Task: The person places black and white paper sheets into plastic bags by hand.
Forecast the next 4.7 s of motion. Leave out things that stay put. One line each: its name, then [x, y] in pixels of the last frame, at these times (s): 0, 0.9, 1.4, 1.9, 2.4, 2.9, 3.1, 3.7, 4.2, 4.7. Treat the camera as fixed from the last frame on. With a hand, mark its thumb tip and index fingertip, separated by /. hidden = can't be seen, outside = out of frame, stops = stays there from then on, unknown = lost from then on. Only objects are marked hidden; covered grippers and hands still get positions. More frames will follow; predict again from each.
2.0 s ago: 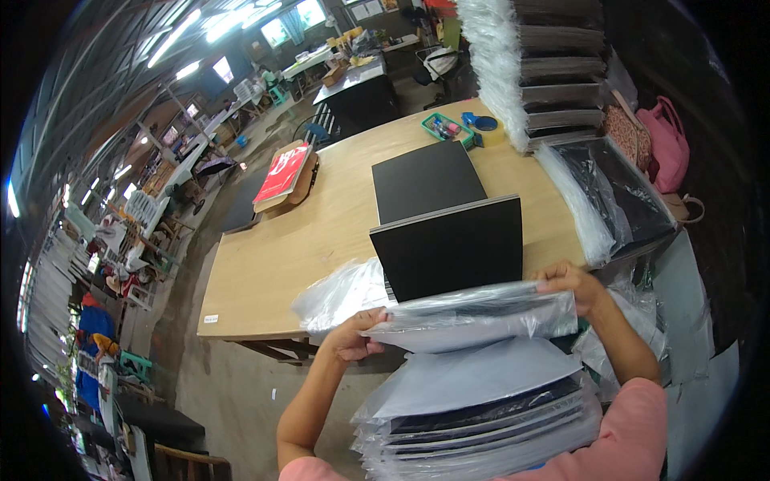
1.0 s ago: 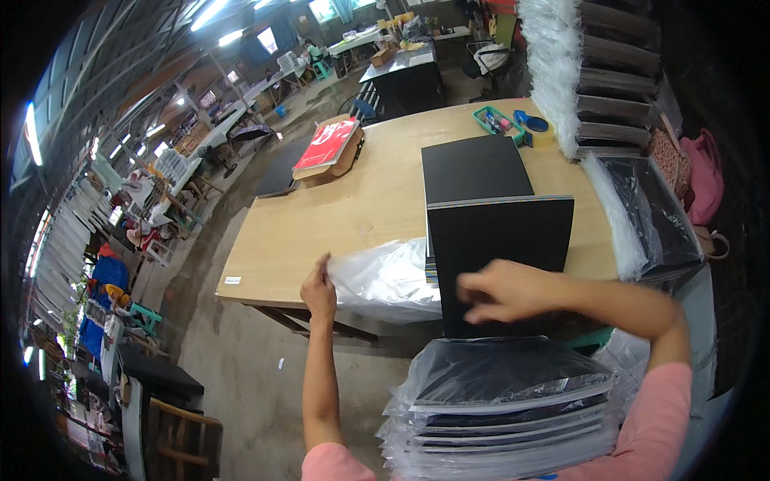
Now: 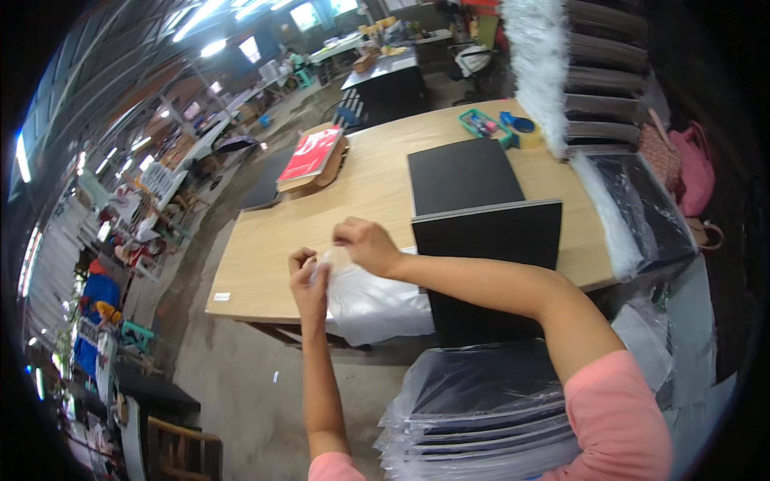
clear plastic bag: [377, 298] [550, 352] [519, 282] [507, 286] [500, 369] [503, 380] stops
black and white paper sheets: [487, 265] [487, 265] [487, 265] [497, 301] [499, 369] [503, 380] stops
clear plastic bag: hidden [394, 289] [394, 289] [394, 289] [394, 289] [383, 305] [375, 302] [345, 295] [336, 296] [417, 327]
left hand: [324, 264]/[325, 260] [423, 393]/[437, 381] [409, 296]/[400, 255] [407, 309]/[420, 292] [429, 359]/[430, 357] [341, 310]/[326, 301] [326, 293]/[322, 284] [311, 267]/[298, 261] [332, 270]/[327, 256] [352, 361]/[372, 359]
right hand: [335, 241]/[336, 239] [601, 307]/[572, 349] [590, 286]/[584, 279] [577, 257]/[572, 253] [546, 341]/[546, 343] [547, 341]/[552, 337] [535, 337]/[537, 319] [333, 256]/[335, 252] [338, 244]/[336, 244] [540, 327]/[526, 338]

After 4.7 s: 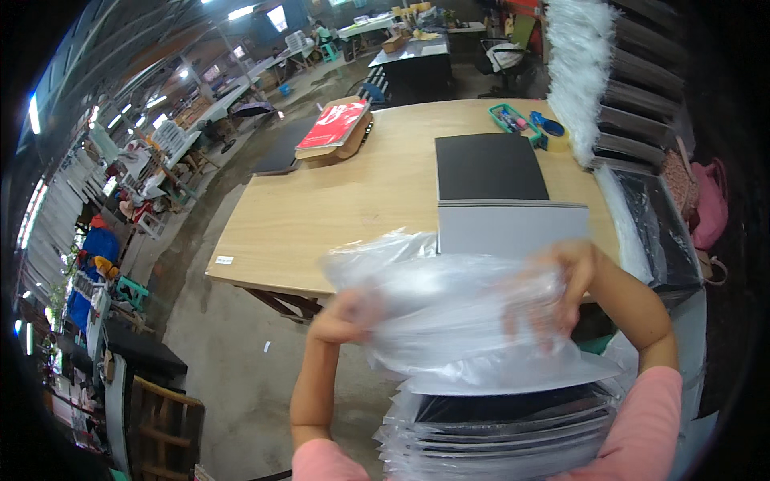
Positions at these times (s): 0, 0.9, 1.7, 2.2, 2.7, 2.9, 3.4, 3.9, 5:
clear plastic bag: [457, 315] [529, 305] [539, 312] [511, 379] stops
black and white paper sheets: [513, 238] [513, 238] [527, 312] [509, 378] stops
clear plastic bag: [379, 255] [379, 255] [379, 255] [379, 255] [392, 279] [388, 277] [386, 267] [397, 284] [546, 328]
left hand: [367, 342]/[386, 342] [429, 303]/[436, 294] [439, 285]/[447, 289] [424, 343]/[423, 337] [339, 275]/[335, 267] [324, 240]/[330, 232] [345, 229]/[313, 198] [373, 293]/[387, 305] [381, 328]/[411, 314]
right hand: [568, 330]/[551, 339] [606, 309]/[597, 286] [594, 300]/[590, 307] [548, 344]/[548, 346] [530, 339]/[537, 318] [411, 279]/[410, 263] [356, 211]/[357, 208] [371, 255]/[371, 256] [578, 277]/[566, 283]

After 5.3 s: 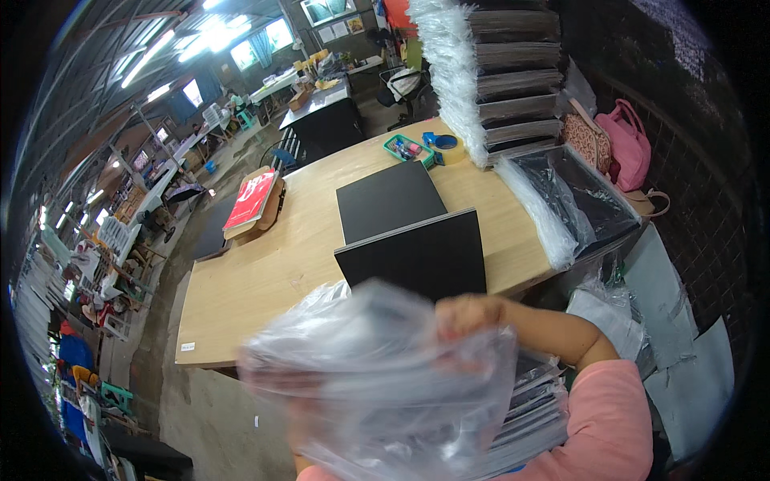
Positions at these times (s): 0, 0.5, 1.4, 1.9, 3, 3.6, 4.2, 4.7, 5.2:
clear plastic bag: [385, 379] [375, 361] [414, 312] [447, 362] [444, 381] stops
black and white paper sheets: [415, 260] [415, 260] [415, 317] [446, 362] [444, 381] stops
clear plastic bag: [303, 333] [303, 333] [303, 333] [303, 333] [303, 333] [308, 337] [312, 386] [311, 392] [392, 312]
left hand: [280, 363]/[303, 332] [254, 355]/[264, 317] [346, 321]/[355, 318] [377, 371]/[380, 368] [277, 367]/[282, 366] [282, 332]/[271, 329] [300, 403]/[327, 400] [267, 399]/[289, 391] [344, 313]/[334, 301]
right hand: [478, 327]/[460, 333] [538, 341]/[517, 372] [498, 278]/[494, 282] [504, 334]/[503, 341] [501, 338]/[504, 329] [296, 319]/[286, 305] [362, 381]/[369, 386] [513, 334]/[497, 361] [498, 271]/[486, 249]

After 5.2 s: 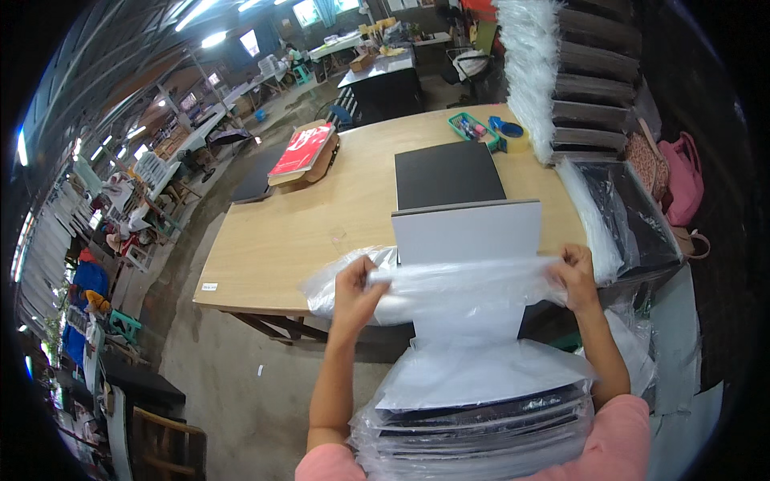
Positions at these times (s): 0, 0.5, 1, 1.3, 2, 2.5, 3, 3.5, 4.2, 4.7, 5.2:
clear plastic bag: [463, 289] [464, 297] [475, 360] [465, 371] [476, 370] [470, 373] stops
black and white paper sheets: [469, 259] [464, 298] [476, 360] [467, 371] [483, 368] [471, 376] stops
clear plastic bag: [343, 286] [343, 286] [343, 286] [343, 286] [343, 286] [342, 294] [341, 289] [336, 285] [416, 338] [465, 256] [473, 278]
black and white paper sheets: hidden [462, 268] [462, 268] [462, 268] [462, 268] [462, 268] [462, 268] [462, 268] [462, 268] [466, 279] [467, 298]
left hand: [392, 280]/[384, 265] [392, 286]/[393, 284] [403, 344]/[405, 343] [404, 356]/[406, 353] [393, 352]/[394, 355] [311, 293]/[306, 284] [303, 255]/[305, 256] [316, 255]/[310, 243] [340, 368]/[372, 343] [393, 248]/[387, 217] [388, 286]/[393, 292]
right hand: [550, 271]/[543, 246] [555, 261]/[549, 253] [535, 338]/[534, 339] [527, 352]/[522, 348] [519, 335]/[519, 332] [528, 320]/[534, 306] [326, 262]/[326, 257] [327, 235]/[328, 235] [523, 309]/[521, 339] [545, 240]/[539, 224] [551, 272]/[543, 272]

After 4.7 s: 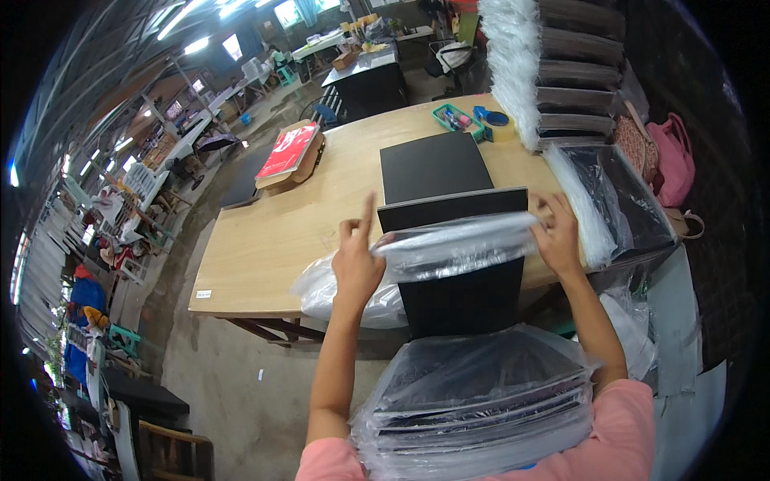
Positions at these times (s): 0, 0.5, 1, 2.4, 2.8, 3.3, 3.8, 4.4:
clear plastic bag: [455, 248] [462, 284] [475, 354] [425, 360] stops
black and white paper sheets: [460, 271] [461, 291] [476, 353] [425, 360] stops
clear plastic bag: [343, 295] [343, 295] [343, 295] [345, 287] [340, 288] [331, 280] [342, 356] [416, 326]
left hand: [383, 243]/[375, 211] [380, 282]/[386, 288] [405, 330]/[414, 337] [300, 272]/[299, 256] [305, 261]/[304, 261] [311, 249]/[296, 232] [309, 336]/[334, 331] [332, 295]/[342, 265]
right hand: [539, 227]/[532, 211] [547, 259]/[539, 260] [535, 322]/[523, 329] [496, 319]/[497, 300] [324, 252]/[322, 243] [321, 230]/[322, 226] [444, 354]/[445, 360] [562, 322]/[526, 337]

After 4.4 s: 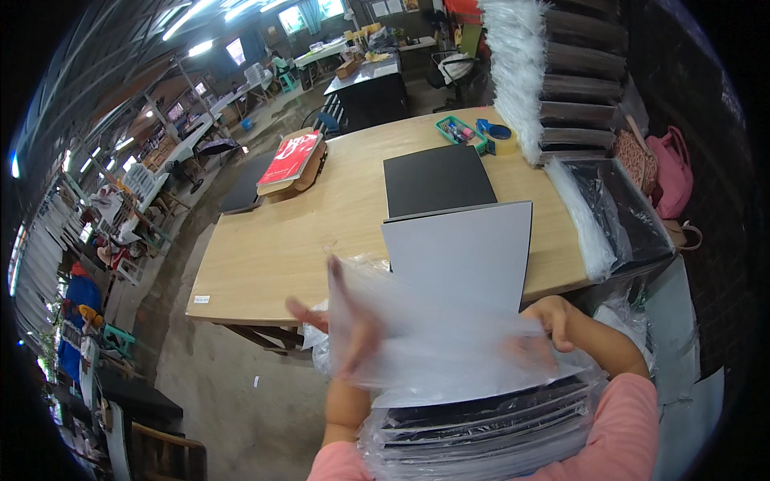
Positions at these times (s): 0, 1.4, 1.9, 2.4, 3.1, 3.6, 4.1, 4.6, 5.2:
clear plastic bag: [433, 337] [481, 370] stops
black and white paper sheets: [460, 267] [482, 370] [461, 369] stops
clear plastic bag: [348, 319] [348, 319] [348, 319] [347, 324] [349, 300] [442, 308] [438, 314] [460, 253] [472, 311]
black and white paper sheets: hidden [463, 273] [463, 273] [463, 273] [463, 273] [463, 273] [463, 273] [463, 276] [471, 311]
left hand: [341, 306]/[352, 276] [353, 363]/[341, 363] [307, 296]/[300, 288] [308, 312]/[306, 317] [312, 280]/[337, 286] [381, 358]/[388, 341] [299, 289]/[346, 259] [382, 261]/[386, 220] [386, 312]/[389, 318]
right hand: [565, 333]/[531, 348] [516, 342]/[520, 344] [372, 301]/[372, 287] [335, 306]/[334, 297] [338, 252]/[339, 247] [520, 292]/[510, 300] [558, 310]/[540, 348] [538, 233]/[531, 202] [551, 291]/[547, 299]

